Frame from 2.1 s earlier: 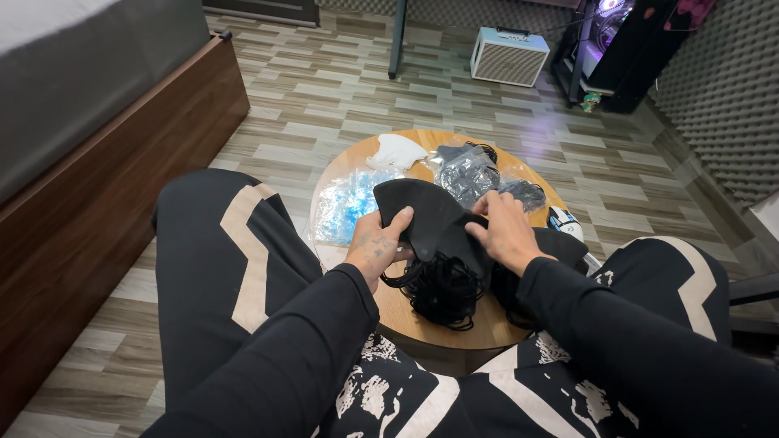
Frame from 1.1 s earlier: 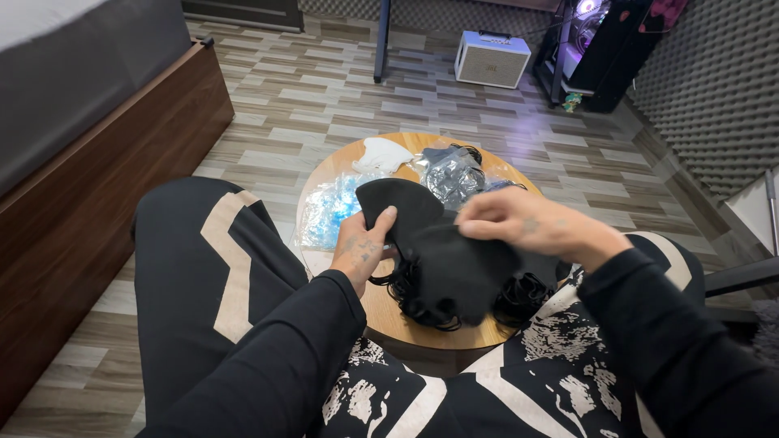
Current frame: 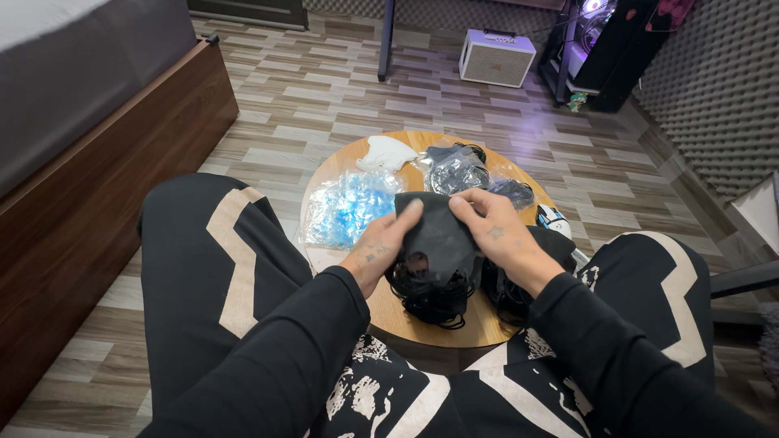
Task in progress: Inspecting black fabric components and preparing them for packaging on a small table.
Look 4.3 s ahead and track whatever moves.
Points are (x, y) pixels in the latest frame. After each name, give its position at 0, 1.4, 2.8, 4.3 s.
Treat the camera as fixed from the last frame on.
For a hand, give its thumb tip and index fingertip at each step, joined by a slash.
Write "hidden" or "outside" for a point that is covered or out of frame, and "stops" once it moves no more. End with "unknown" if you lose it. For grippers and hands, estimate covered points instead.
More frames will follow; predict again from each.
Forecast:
stack of black face masks: (433, 229) (437, 230) (401, 213) (428, 230)
left hand: (429, 201)/(430, 218) (427, 194)/(432, 208) (399, 203)/(396, 214) (418, 202)/(420, 212)
right hand: (451, 201)/(444, 204) (451, 195)/(440, 207) (483, 206)/(487, 199) (436, 199)/(437, 196)

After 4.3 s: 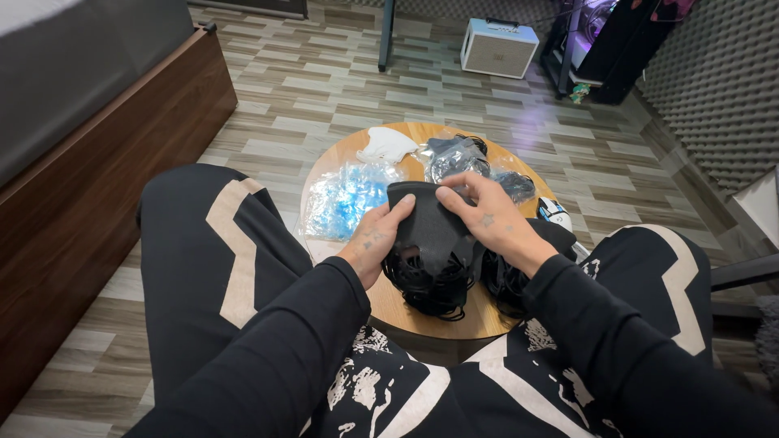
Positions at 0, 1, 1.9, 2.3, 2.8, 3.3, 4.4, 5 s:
stack of black face masks: (430, 221) (436, 220) (417, 216) (418, 216) (404, 207) (398, 204) (445, 221) (441, 218)
black face mask: hidden hidden (468, 216) (471, 218) (491, 217) (434, 218) hidden hidden
left hand: (420, 193)/(421, 203) (441, 209)/(437, 220) (416, 204)/(410, 213) (416, 205)/(409, 216) (403, 197)/(397, 207) (426, 202)/(421, 206) (409, 179)/(415, 176) (436, 189)/(441, 206)
right hand: (438, 190)/(439, 187) (447, 189)/(441, 193) (468, 217)/(480, 205) (482, 204)/(479, 195) (513, 204)/(506, 195) (448, 196)/(452, 188) (461, 194)/(451, 199) (456, 188)/(447, 194)

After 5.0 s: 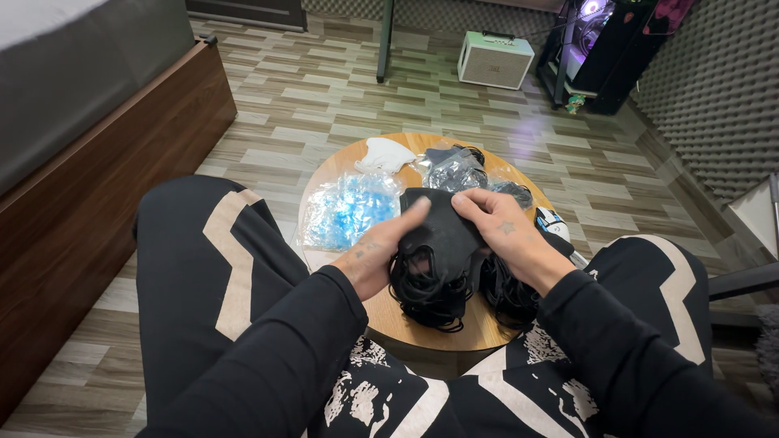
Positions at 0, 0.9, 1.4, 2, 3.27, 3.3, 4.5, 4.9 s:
stack of black face masks: (438, 229) (408, 218) (409, 218) (391, 211) (430, 221) (432, 221) (414, 227) (416, 229)
left hand: (433, 200)/(438, 217) (402, 215)/(402, 225) (405, 214)/(404, 225) (384, 203)/(382, 215) (416, 192)/(419, 205) (417, 189)/(418, 201) (408, 214)/(400, 226) (410, 218)/(402, 225)
right hand: (453, 199)/(445, 204) (454, 237)/(468, 211) (470, 226)/(483, 209) (501, 192)/(498, 190) (448, 193)/(444, 191) (450, 194)/(446, 191) (458, 219)/(461, 214) (458, 232)/(466, 214)

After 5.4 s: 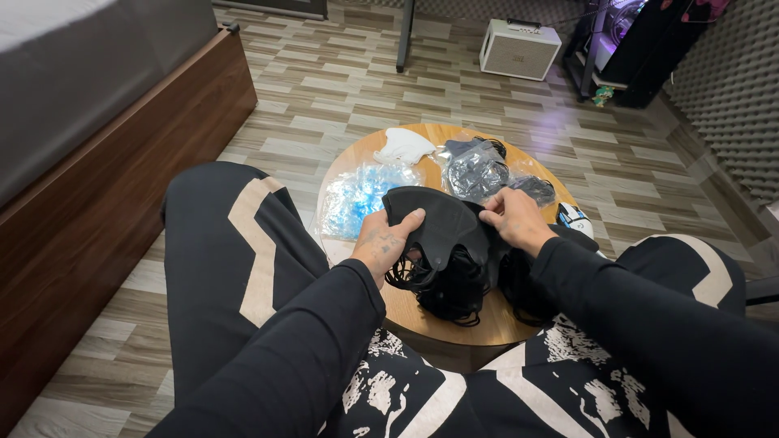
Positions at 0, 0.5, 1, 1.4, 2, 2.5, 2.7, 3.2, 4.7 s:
stack of black face masks: (431, 220) (429, 219) (410, 201) (420, 207) (446, 217) (448, 213) (448, 217) (430, 219) (418, 209)
black face mask: (484, 229) (483, 218) (461, 237) (451, 219) hidden hidden hidden hidden hidden
left hand: (426, 209)/(418, 215) (425, 207)/(414, 213) (426, 203)/(415, 212) (433, 187)/(439, 207) (432, 186)/(433, 204) (411, 174)/(422, 165) (403, 169)/(426, 170) (423, 202)/(415, 215) (419, 194)/(405, 202)
right hand: (479, 217)/(488, 211) (492, 203)/(495, 194) (476, 204)/(472, 203) (463, 205)/(471, 197) (468, 189)/(458, 186) (471, 188)/(458, 182) (473, 191)/(460, 184) (479, 191)/(470, 195) (546, 193)/(544, 189)

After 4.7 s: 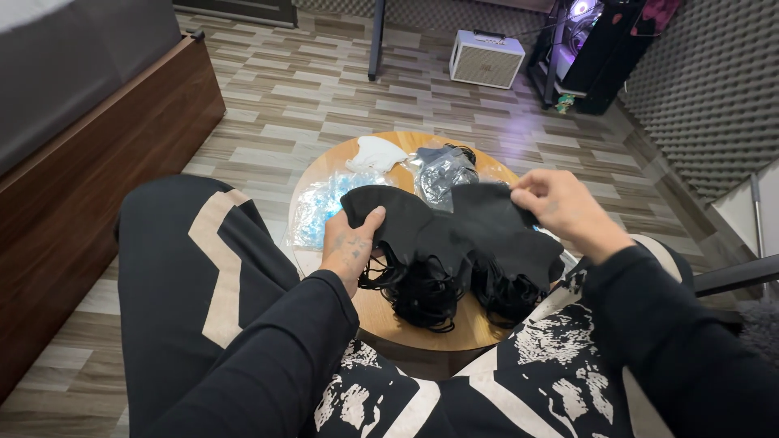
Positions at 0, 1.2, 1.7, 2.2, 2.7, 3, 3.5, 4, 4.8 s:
stack of black face masks: (389, 217) (417, 228) (423, 227) (426, 223) (390, 213) (389, 215) (391, 216) (400, 206) (426, 233)
black face mask: (492, 221) (427, 237) hidden hidden hidden hidden hidden hidden hidden
black face mask: hidden hidden hidden hidden hidden hidden (451, 234) (432, 254) hidden
left hand: (390, 202)/(378, 210) (413, 200)/(413, 210) (385, 185)/(395, 186) (423, 197)/(425, 212) (384, 207)/(382, 220) (381, 209)/(381, 220) (383, 211)/(382, 223) (406, 211)/(400, 222) (418, 208)/(402, 206)
right hand: (512, 198)/(511, 194) (430, 197)/(428, 196) (438, 198)/(427, 206) (440, 189)/(433, 195) (449, 235)/(456, 219) (445, 244)/(457, 219) (465, 218)/(470, 210) (444, 225)/(445, 221) (440, 204)/(446, 199)

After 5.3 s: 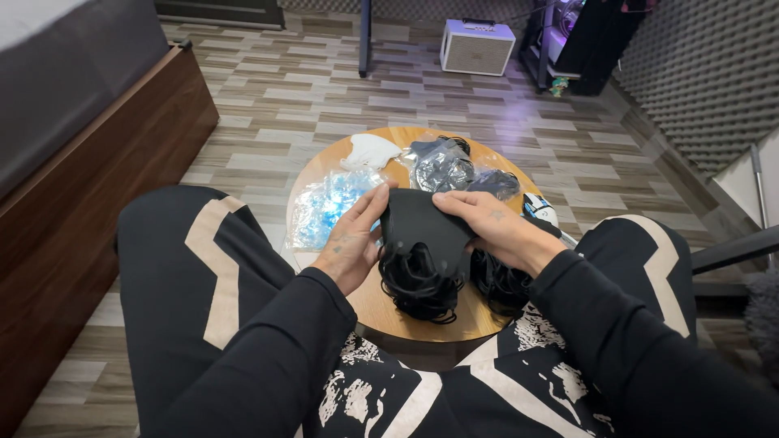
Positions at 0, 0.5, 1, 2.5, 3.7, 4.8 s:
stack of black face masks: (426, 226) (416, 223) (396, 217) (395, 210) (424, 225) (418, 217)
left hand: (388, 189)/(398, 183) (416, 215)/(413, 227) (396, 211)/(391, 226) (401, 210)/(394, 211) (390, 189)/(399, 182) (419, 205)/(419, 209)
right hand: (437, 201)/(429, 211) (417, 189)/(419, 200) (441, 239)/(451, 208) (433, 203)/(438, 191) (440, 198)/(429, 202) (430, 185)/(423, 179)

